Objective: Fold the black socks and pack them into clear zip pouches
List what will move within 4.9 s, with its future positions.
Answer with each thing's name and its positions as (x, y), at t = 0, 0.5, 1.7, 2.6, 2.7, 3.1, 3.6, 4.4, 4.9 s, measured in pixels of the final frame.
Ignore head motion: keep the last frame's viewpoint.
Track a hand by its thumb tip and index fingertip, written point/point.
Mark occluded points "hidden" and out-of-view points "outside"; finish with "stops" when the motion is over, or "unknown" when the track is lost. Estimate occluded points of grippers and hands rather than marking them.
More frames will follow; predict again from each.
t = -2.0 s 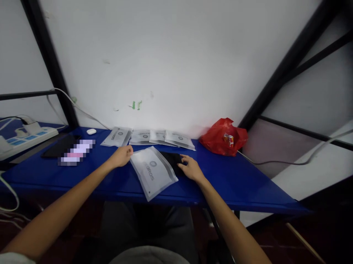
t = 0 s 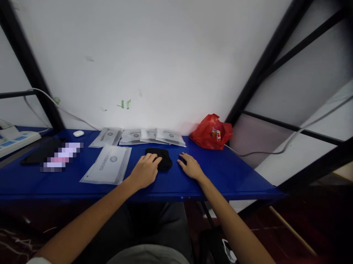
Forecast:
black socks: (159, 158) (158, 158) (154, 158) (153, 157) (153, 156) (157, 159) (162, 163) (165, 163) (164, 159)
left hand: (156, 166)/(162, 159) (165, 169)/(165, 165) (159, 165)/(160, 167) (159, 166)/(159, 162) (157, 164)/(158, 162) (151, 155)/(153, 155) (147, 162)/(146, 156) (140, 160)/(144, 156) (141, 156)/(144, 155)
right hand: (178, 161)/(178, 155) (178, 160)/(178, 155) (178, 161)/(179, 155) (178, 161)/(178, 156) (178, 160)/(176, 156) (161, 170)/(159, 162) (179, 166)/(174, 161) (189, 162)/(184, 159) (183, 156)/(180, 152)

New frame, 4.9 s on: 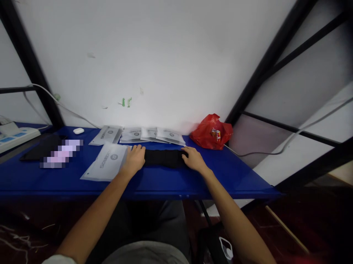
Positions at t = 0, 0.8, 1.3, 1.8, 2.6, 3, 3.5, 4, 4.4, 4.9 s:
black socks: (164, 158) (162, 159) (162, 161) (164, 159) (162, 156) (163, 166) (161, 161) stops
left hand: (142, 155)/(144, 153) (144, 152)/(142, 151) (143, 152)/(143, 152) (148, 160)/(146, 155) (141, 152)/(141, 152) (148, 156)/(144, 157) (148, 158)/(144, 150) (147, 157)/(143, 149) (147, 157)/(142, 150) (149, 176)/(145, 171)
right hand: (183, 156)/(180, 151) (185, 158)/(181, 157) (185, 156)/(183, 155) (189, 162)/(188, 159) (183, 156)/(181, 155) (187, 158)/(186, 161) (176, 160)/(178, 154) (183, 155)/(184, 148) (179, 158)/(181, 153) (174, 180)/(177, 176)

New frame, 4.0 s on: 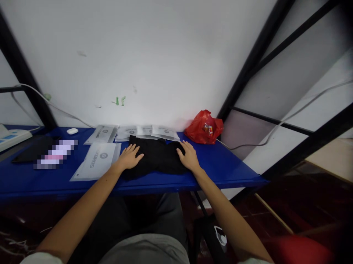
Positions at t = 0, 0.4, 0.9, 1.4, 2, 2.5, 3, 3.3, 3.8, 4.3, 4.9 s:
black socks: (156, 156) (156, 156) (156, 156) (156, 156) (156, 157) (157, 157) (155, 159) (155, 160) (155, 157) (156, 157) (159, 163)
left hand: (143, 154)/(139, 147) (143, 154)/(139, 147) (145, 171)/(141, 167) (128, 169)/(131, 171) (130, 152)/(132, 150) (136, 161)/(140, 155) (129, 165)/(131, 167) (128, 156)/(128, 160) (136, 152)/(136, 146) (139, 160)/(137, 155) (140, 166)/(134, 166)
right hand: (177, 150)/(179, 143) (175, 153)/(176, 149) (169, 174)/(172, 170) (184, 170)/(181, 169) (179, 154)/(181, 157) (177, 162)/(175, 155) (186, 166)/(183, 167) (185, 156)/(184, 159) (169, 151)/(168, 145) (174, 155)/(174, 149) (182, 154)/(181, 148)

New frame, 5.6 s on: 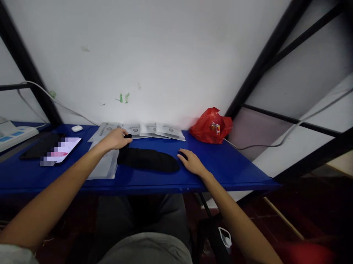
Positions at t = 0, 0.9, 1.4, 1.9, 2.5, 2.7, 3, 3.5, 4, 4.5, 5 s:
black socks: (148, 159) (145, 158) (148, 156) (141, 154) (159, 156) (159, 155) (162, 155) (158, 158) (153, 158) (146, 158) (170, 156)
clear zip pouch with logo: (101, 162) (101, 162) (101, 162) (101, 162) (101, 162) (101, 162) (101, 162) (101, 162) (101, 162) (90, 160) (121, 158)
left hand: (133, 140)/(129, 137) (133, 151)/(129, 153) (146, 154)/(142, 154) (130, 145)/(131, 137) (157, 163)/(160, 153) (157, 163)/(158, 156) (160, 160)/(160, 158) (154, 162)/(156, 156) (140, 155)/(140, 149) (116, 157)/(115, 159) (135, 166)/(140, 166)
right hand: (178, 155)/(177, 151) (147, 162)/(143, 156) (153, 162)/(149, 156) (173, 158)/(170, 153) (172, 161)/(169, 158) (170, 167)/(168, 168) (170, 167)/(168, 169) (167, 166)/(162, 162) (162, 159)/(158, 151) (144, 160)/(143, 151) (169, 156)/(169, 151)

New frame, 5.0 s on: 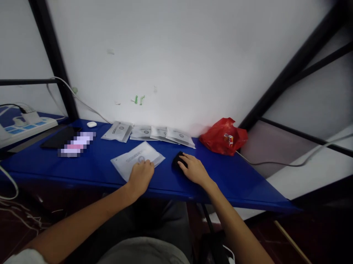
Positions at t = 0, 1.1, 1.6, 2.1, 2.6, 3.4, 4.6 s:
black socks: (179, 162) (194, 169) (192, 166) (189, 164) (187, 159) (167, 166) (173, 157)
clear zip pouch with logo: (138, 159) (160, 151) (157, 153) (157, 152) (157, 153) (156, 151) (157, 147)
left hand: (145, 168)/(149, 168) (145, 156)/(149, 155) (142, 157)/(146, 156) (142, 157)/(146, 156) (145, 158)/(147, 157) (149, 155)/(147, 158) (155, 156)/(157, 158)
right hand: (179, 162)/(179, 157) (186, 166)/(182, 165) (188, 180)/(192, 166) (195, 175)/(191, 164) (193, 169)/(186, 154) (184, 180)/(168, 162) (180, 169)/(174, 150)

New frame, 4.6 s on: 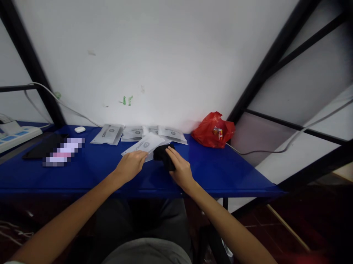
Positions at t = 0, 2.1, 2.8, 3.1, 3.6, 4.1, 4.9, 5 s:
black socks: (164, 155) (152, 161) (150, 165) (150, 163) (150, 162) hidden hidden hidden
clear zip pouch with logo: (146, 147) (151, 154) (151, 156) (150, 155) (149, 154) (148, 154) (145, 157) (144, 158)
left hand: (146, 156)/(148, 158) (136, 163)/(144, 160) (137, 162)/(146, 159) (136, 164)/(145, 161) (134, 165)/(145, 163) (138, 170)/(143, 165) (135, 157)/(140, 159) (133, 154)/(136, 152)
right hand: (172, 166)/(164, 149) (152, 160)/(146, 150) (156, 172)/(155, 173) (157, 172)/(154, 171) (154, 174)/(155, 169) (153, 172)/(153, 169) (147, 161)/(144, 163) (147, 160)/(145, 161)

